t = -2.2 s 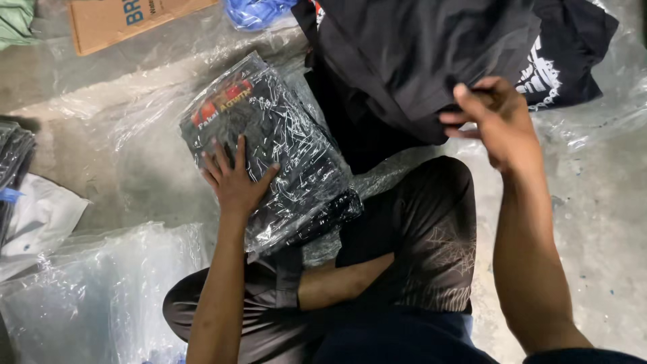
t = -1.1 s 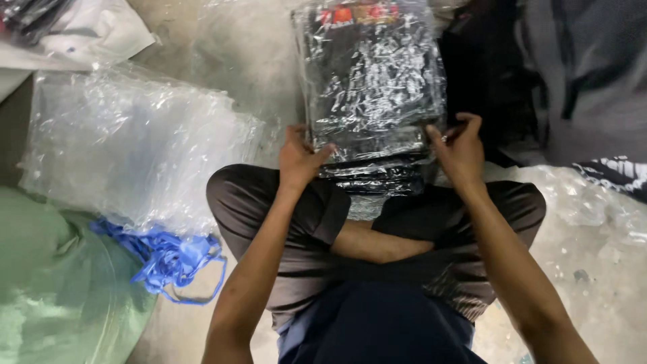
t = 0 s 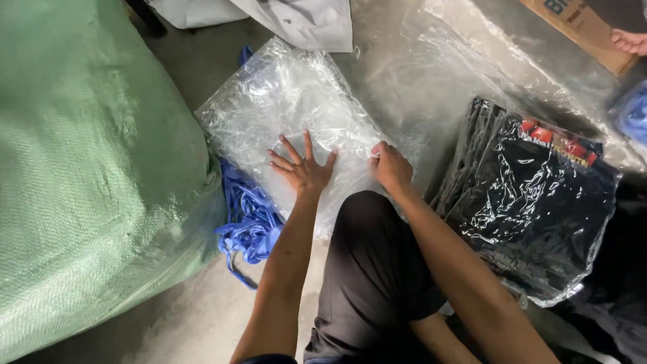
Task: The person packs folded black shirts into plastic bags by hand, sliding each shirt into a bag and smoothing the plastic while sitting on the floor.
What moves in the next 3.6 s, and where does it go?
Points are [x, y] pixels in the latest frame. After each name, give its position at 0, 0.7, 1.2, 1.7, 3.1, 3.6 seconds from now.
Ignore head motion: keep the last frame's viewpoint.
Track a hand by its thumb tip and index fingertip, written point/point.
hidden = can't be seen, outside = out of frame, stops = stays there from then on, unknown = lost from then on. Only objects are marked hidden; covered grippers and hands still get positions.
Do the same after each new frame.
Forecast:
black printed shirt: [541, 202] [541, 202] [566, 202] [553, 202] [561, 205] [552, 212]
left hand: [337, 159]/[306, 139] [500, 178]/[481, 117] [587, 233]/[582, 191] [590, 230]/[577, 185] [591, 225]/[584, 174] [593, 221]/[571, 171]
right hand: [372, 164]/[375, 158] [594, 313]/[603, 311] [567, 296]/[578, 298] [586, 290]/[592, 292] [479, 287]/[468, 278] [535, 296]/[529, 288]

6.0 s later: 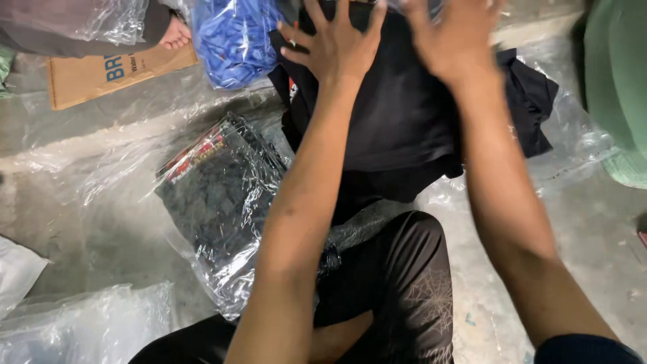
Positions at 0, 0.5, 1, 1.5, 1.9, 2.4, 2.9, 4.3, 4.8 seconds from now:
black printed shirt: [394, 81] [375, 88] [360, 103] [374, 124] stops
clear plastic bag: [227, 217] [227, 217] [244, 209] [247, 196] [252, 189] [205, 228] outside hidden hidden
black printed shirt: hidden hidden hidden hidden hidden [229, 212] [229, 212] [232, 200] [232, 194]
clear plastic bag: hidden hidden hidden hidden hidden [230, 218] [230, 218] [234, 204] [234, 200]
left hand: [378, 16]/outside [362, 42]/[327, 32] [249, 166]/[231, 145] [248, 326]/[229, 302] [227, 305]/[222, 308] [133, 354]/[126, 342] outside [246, 196]/[226, 175] [240, 187]/[219, 169]
right hand: [383, 17]/outside [358, 45]/[372, 24] [336, 118]/[359, 69] [333, 253]/[328, 233] [324, 230]/[334, 218] [254, 265]/[260, 260] [38, 360]/[45, 341] [311, 232]/[314, 214] [304, 214]/[307, 202]

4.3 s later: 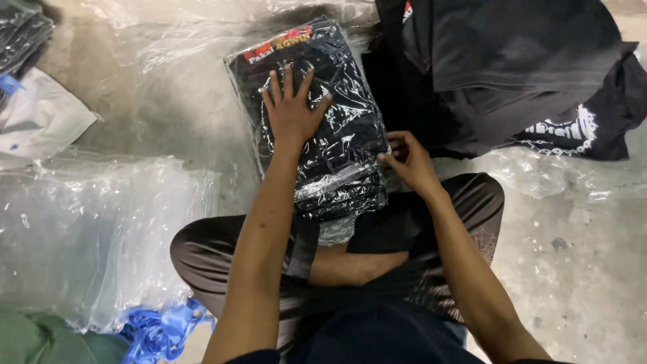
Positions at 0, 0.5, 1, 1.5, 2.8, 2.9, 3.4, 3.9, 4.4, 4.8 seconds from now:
black printed shirt: [308, 103] [308, 99] [310, 98] [307, 99] [311, 107] [312, 105] [314, 115] [318, 120] [477, 234] [528, 24]
clear plastic bag: [308, 109] [310, 104] [311, 103] [307, 107] [302, 116] [305, 114] [311, 121] [314, 122] [311, 126] [324, 119]
left hand: [331, 100]/[311, 74] [326, 90]/[306, 66] [327, 90]/[306, 67] [326, 90]/[302, 65] [331, 114]/[298, 69] [331, 113]/[297, 70] [327, 106]/[298, 89] [308, 95]/[287, 81] [304, 96]/[289, 75] [330, 121]/[309, 94]
right hand: [380, 158]/[388, 142] [382, 136]/[387, 127] [387, 166]/[387, 165] [341, 169]/[340, 150] [348, 191]/[340, 190] [348, 177]/[344, 179] [364, 178]/[363, 171] [330, 152]/[341, 177] [542, 231]/[537, 209] outside

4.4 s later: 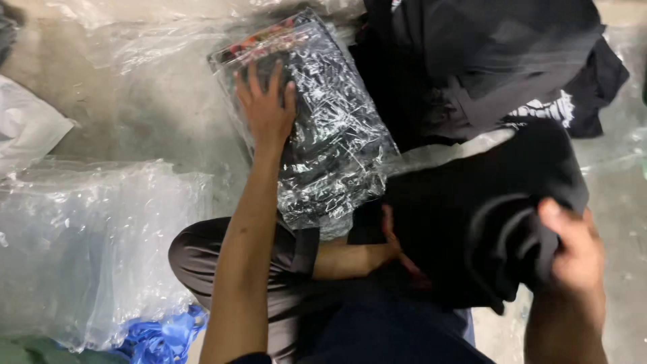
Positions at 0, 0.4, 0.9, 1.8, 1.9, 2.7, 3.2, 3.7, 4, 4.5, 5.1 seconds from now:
black printed shirt: [480, 217] [524, 7] [489, 48] stops
clear plastic bag: [308, 121] [326, 112] [336, 115] [300, 116] [290, 127] [3, 305] [61, 248] [27, 268] hidden hidden hidden
black printed shirt: hidden hidden hidden hidden hidden [308, 100] [308, 100] [308, 100] [301, 96] [296, 87] [305, 98]
clear plastic bag: hidden hidden hidden hidden hidden [268, 134] [268, 134] [311, 106] [303, 101] [297, 91] [304, 100]
left hand: [299, 91]/[282, 71] [326, 115]/[303, 89] [323, 118]/[304, 90] [281, 201]/[262, 193] [275, 202]/[265, 191] [27, 253]/outside [118, 229]/[76, 239] [186, 143]/[135, 123] [321, 116]/[297, 87] [316, 85]/[287, 64] [314, 87]/[282, 63]
right hand: [547, 209]/[538, 188] outside [444, 177]/[450, 164] [383, 158]/[390, 152] [382, 160]/[386, 160] [109, 223]/[117, 209] [167, 212]/[168, 192] [383, 138]/[392, 127] [377, 139]/[386, 128] [379, 169]/[383, 169] [328, 185]/[319, 191]

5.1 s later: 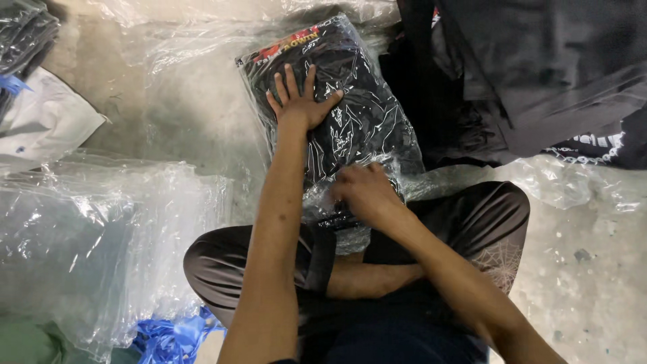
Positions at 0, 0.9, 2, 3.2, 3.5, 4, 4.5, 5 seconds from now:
black printed shirt: [332, 106] [331, 118] [591, 57] [538, 74] stops
clear plastic bag: [332, 113] [334, 125] [345, 140] [328, 142] [235, 190] outside [41, 274] [35, 267]
left hand: [343, 99]/[311, 72] [342, 105]/[311, 90] [348, 129]/[318, 98] [310, 214]/[278, 200] [237, 235]/[223, 233] [54, 277]/outside [146, 234]/[112, 241] [141, 179]/[102, 174]
right hand: [350, 201]/[339, 206] [360, 146]/[363, 160] outside [405, 173]/[421, 161] [360, 171]/[367, 172] [128, 215]/[133, 207] [161, 222]/[183, 205] [328, 119]/[328, 108]

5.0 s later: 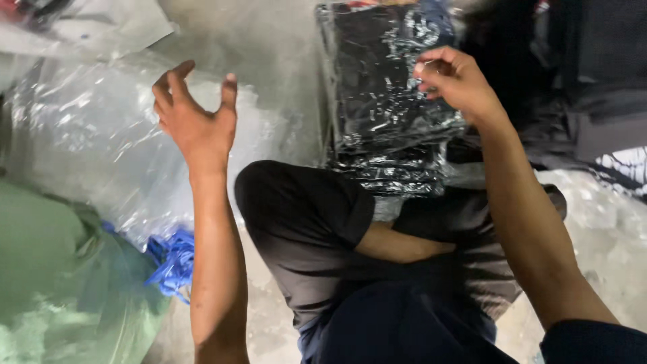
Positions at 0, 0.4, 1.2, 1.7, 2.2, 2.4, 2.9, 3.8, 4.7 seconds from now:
black printed shirt: [394, 76] [392, 66] [397, 74] [395, 68] [392, 73] [397, 68] [398, 74] [469, 168] hidden
clear plastic bag: [394, 81] [393, 71] [405, 74] [400, 69] [394, 76] [400, 72] [401, 79] [391, 77] [402, 91]
left hand: [233, 89]/[196, 75] [421, 85]/[403, 50] [439, 60]/[418, 34] [432, 65]/[417, 35] [431, 57]/[411, 29] [423, 62]/[404, 28] [418, 62]/[397, 30] [409, 69]/[389, 44] [410, 75]/[389, 49]
right hand: [415, 78]/[415, 69] [452, 105]/[458, 101] [466, 155]/[468, 152] [429, 125]/[426, 125] [415, 142]/[433, 99] [383, 145]/[381, 128] [440, 142]/[432, 140] [533, 178]/[514, 175] unknown

